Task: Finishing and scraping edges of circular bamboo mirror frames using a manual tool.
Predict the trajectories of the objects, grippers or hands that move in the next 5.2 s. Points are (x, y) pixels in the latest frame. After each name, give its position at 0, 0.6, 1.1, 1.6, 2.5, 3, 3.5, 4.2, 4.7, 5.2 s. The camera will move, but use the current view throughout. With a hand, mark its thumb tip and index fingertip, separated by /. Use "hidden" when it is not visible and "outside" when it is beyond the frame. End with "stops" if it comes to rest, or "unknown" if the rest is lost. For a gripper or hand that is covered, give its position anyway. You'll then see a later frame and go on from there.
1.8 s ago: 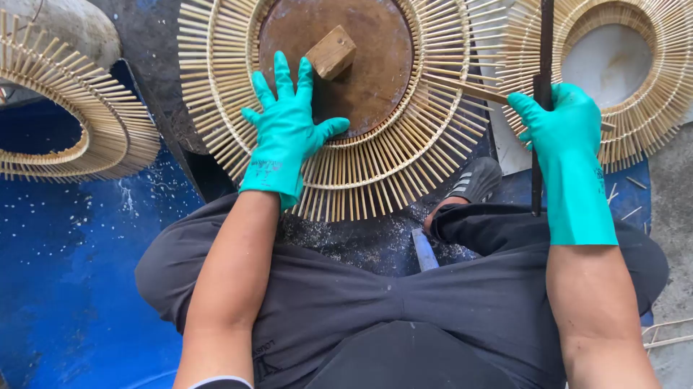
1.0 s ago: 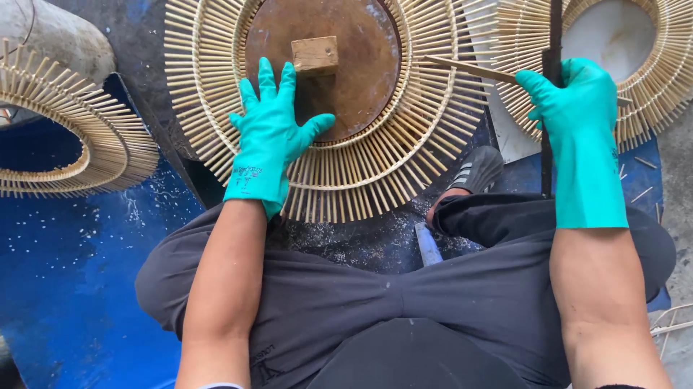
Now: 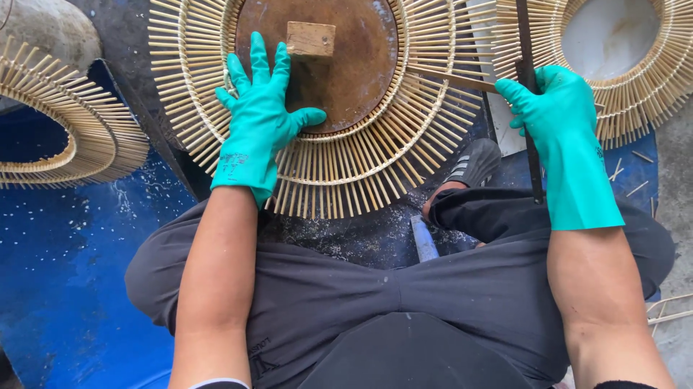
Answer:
long dark metal knife: (526, 73) (530, 68) (523, 71) (531, 62) (554, 168) (555, 169) (602, 75) (567, 72) (559, 64) (560, 67)
thin bamboo stick: (502, 89) (506, 81) (499, 85) (508, 77) (444, 152) (453, 149) (529, 87) (514, 91) (512, 83) (517, 87)
left hand: (323, 122)/(279, 44) (329, 128)/(288, 51) (322, 124)/(284, 47) (331, 122)/(286, 47) (335, 114)/(288, 40) (333, 122)/(295, 47) (339, 120)/(288, 41) (324, 128)/(297, 46) (336, 120)/(292, 40) (320, 122)/(292, 41)
right hand: (500, 82)/(515, 91) (501, 75)/(516, 82) (495, 78)/(512, 84) (504, 71)/(521, 72) (481, 135)/(478, 123) (470, 139)/(463, 135) (545, 84)/(555, 92) (519, 88)/(530, 94) stops

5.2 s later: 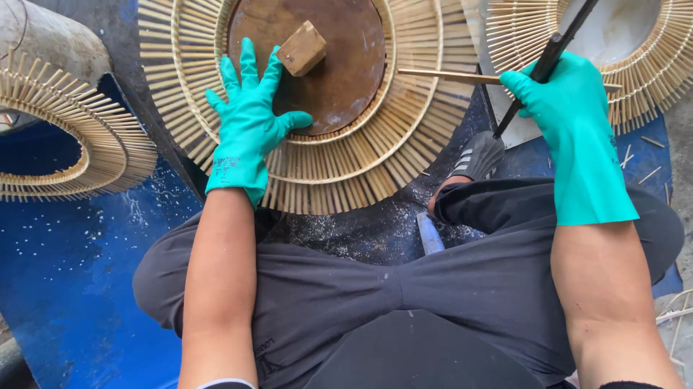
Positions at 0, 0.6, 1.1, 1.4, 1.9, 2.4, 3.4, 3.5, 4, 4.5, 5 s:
long dark metal knife: (549, 57) (541, 55) (547, 60) (538, 57) (531, 62) (546, 49) (571, 87) (563, 88) (530, 76) (533, 140) (462, 203)
thin bamboo stick: (507, 80) (496, 80) (499, 83) (492, 80) (491, 86) (497, 72) (511, 110) (509, 109) (484, 95) (512, 118) (459, 181)
left hand: (310, 127)/(277, 49) (317, 128)/(269, 55) (298, 125)/(273, 61) (316, 123)/(264, 56) (314, 125)/(266, 56) (314, 116)/(265, 54) (315, 119)/(257, 50) (316, 116)/(255, 50) (319, 113)/(260, 46) (326, 122)/(259, 60) (329, 123)/(266, 63)
right hand: (506, 76)/(522, 81) (497, 77)/(511, 82) (503, 80)/(517, 84) (497, 77)/(506, 82) (493, 84)/(510, 88) (503, 67)/(515, 72) (519, 104)/(528, 109) (517, 105)/(528, 109) (491, 91)/(499, 98) (525, 131)/(515, 119) (459, 205)/(446, 184)

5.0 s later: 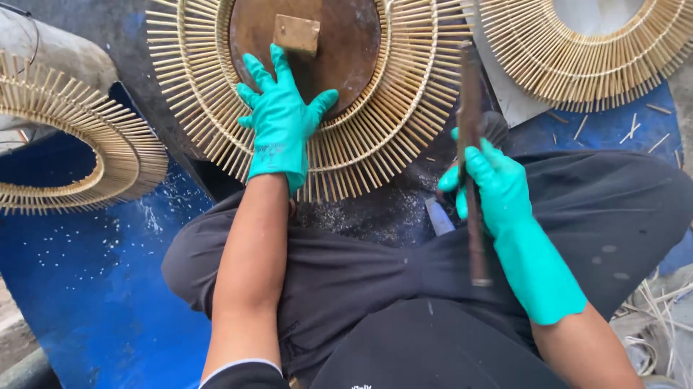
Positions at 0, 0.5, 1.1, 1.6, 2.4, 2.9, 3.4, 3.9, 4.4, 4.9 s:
long dark metal knife: (471, 157) (481, 170) (569, 103) outside outside outside (517, 7) (483, 197) (472, 204) (481, 217)
thin bamboo stick: (466, 135) (482, 122) (555, 124) (520, 12) (503, 15) (491, 22) (498, 32) (490, 134) (480, 164) (495, 172)
left hand: (335, 98)/(271, 45) (330, 101)/(274, 37) (316, 106)/(286, 38) (337, 98)/(273, 43) (314, 115)/(273, 46) (326, 95)/(261, 32) (322, 101)/(267, 32) (344, 82)/(269, 42) (341, 90)/(272, 39) (322, 101)/(282, 43)
right hand: (468, 157)/(454, 143) (482, 150)/(464, 136) (564, 115)/(554, 77) (525, 18)/(543, 17) (507, 15)/(522, 15) (491, 26)/(507, 20) (495, 37)/(519, 26) (484, 166)/(454, 168) (471, 178)/(441, 177) (474, 185)/(444, 193)

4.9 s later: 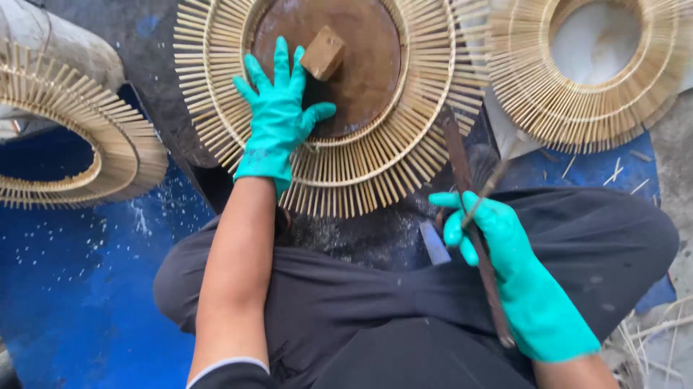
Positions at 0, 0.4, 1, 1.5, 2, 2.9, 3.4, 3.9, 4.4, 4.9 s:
long dark metal knife: (474, 227) (589, 64) (523, 60) (540, 57) (519, 59) (588, 88) (519, 145) (521, 165) (535, 149) (584, 85)
thin bamboo stick: (489, 186) (541, 70) (503, 72) (514, 67) (497, 72) (544, 78) (440, 134) (441, 151) (457, 133) (523, 87)
left hand: (331, 108)/(298, 50) (345, 116)/(293, 55) (337, 123)/(299, 52) (315, 116)/(298, 57) (337, 118)/(294, 49) (324, 113)/(296, 50) (338, 111)/(294, 38) (332, 112)/(298, 40) (334, 125)/(296, 50) (335, 131)/(299, 53)
right hand: (470, 196)/(441, 203) (547, 74)/(558, 77) (501, 76)/(518, 70) (514, 70)/(530, 72) (496, 75)/(510, 72) (554, 96)/(563, 83) (458, 126)/(457, 117) (465, 142)/(461, 136) (483, 129)/(479, 123) (536, 86)/(539, 93)

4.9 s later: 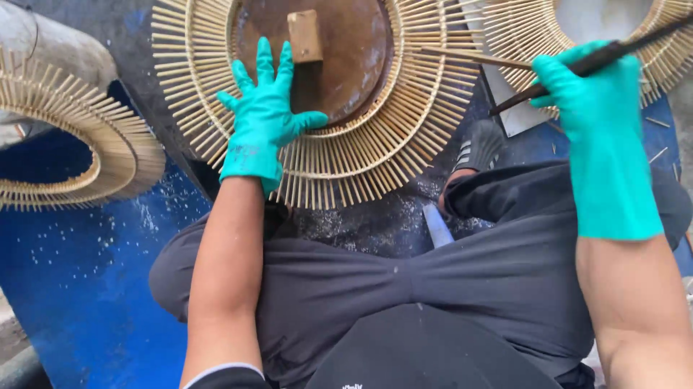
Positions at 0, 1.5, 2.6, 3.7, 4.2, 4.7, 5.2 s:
circular bamboo frame on wooden disc mold: (312, 52) (317, 47) (311, 47) (310, 37) (305, 40) (308, 49) (308, 36)
long dark metal knife: (598, 59) (569, 98) (513, 151) (541, 128) (548, 111) (594, 64) (541, 31)
thin bamboo stick: (528, 66) (460, 96) (420, 137) (443, 129) (456, 97) (501, 68) (492, 51)
left hand: (327, 124)/(285, 43) (331, 117)/(288, 34) (331, 103)/(282, 31) (318, 113)/(282, 34) (322, 107)/(272, 32) (318, 114)/(280, 38) (327, 107)/(281, 40)
right hand: (543, 63)/(546, 72) (494, 82)/(489, 83) (448, 125)/(449, 120) (462, 111)/(457, 107) (475, 91)/(472, 82) (517, 64)/(517, 68) (493, 41)/(502, 54)

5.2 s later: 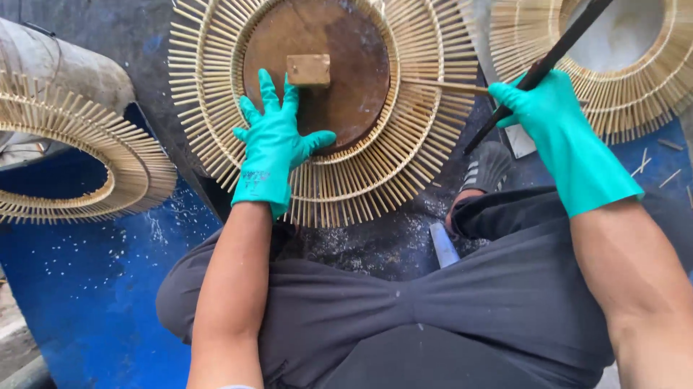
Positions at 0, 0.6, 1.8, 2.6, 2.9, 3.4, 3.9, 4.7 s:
circular bamboo frame on wooden disc mold: (316, 79) (311, 87) (308, 90) (304, 90) (299, 92) (309, 96) (311, 81) (317, 82)
long dark metal knife: (539, 73) (548, 66) (525, 63) (520, 70) (508, 97) (525, 132) (573, 46) (544, 64)
thin bamboo stick: (493, 91) (503, 80) (485, 82) (483, 93) (479, 110) (451, 138) (521, 68) (501, 84)
left hand: (333, 144)/(290, 82) (310, 149)/(284, 86) (327, 146)/(282, 78) (315, 149)/(280, 79) (315, 142)/(275, 77) (312, 146)/(287, 78) (326, 142)/(280, 74) (314, 145)/(293, 72)
right hand: (493, 82)/(502, 94) (505, 75)/(516, 85) (488, 77)/(499, 82) (486, 88)/(499, 94) (490, 88)/(479, 90) (455, 121)/(455, 119) (526, 58)/(535, 65) (501, 77)/(516, 83)

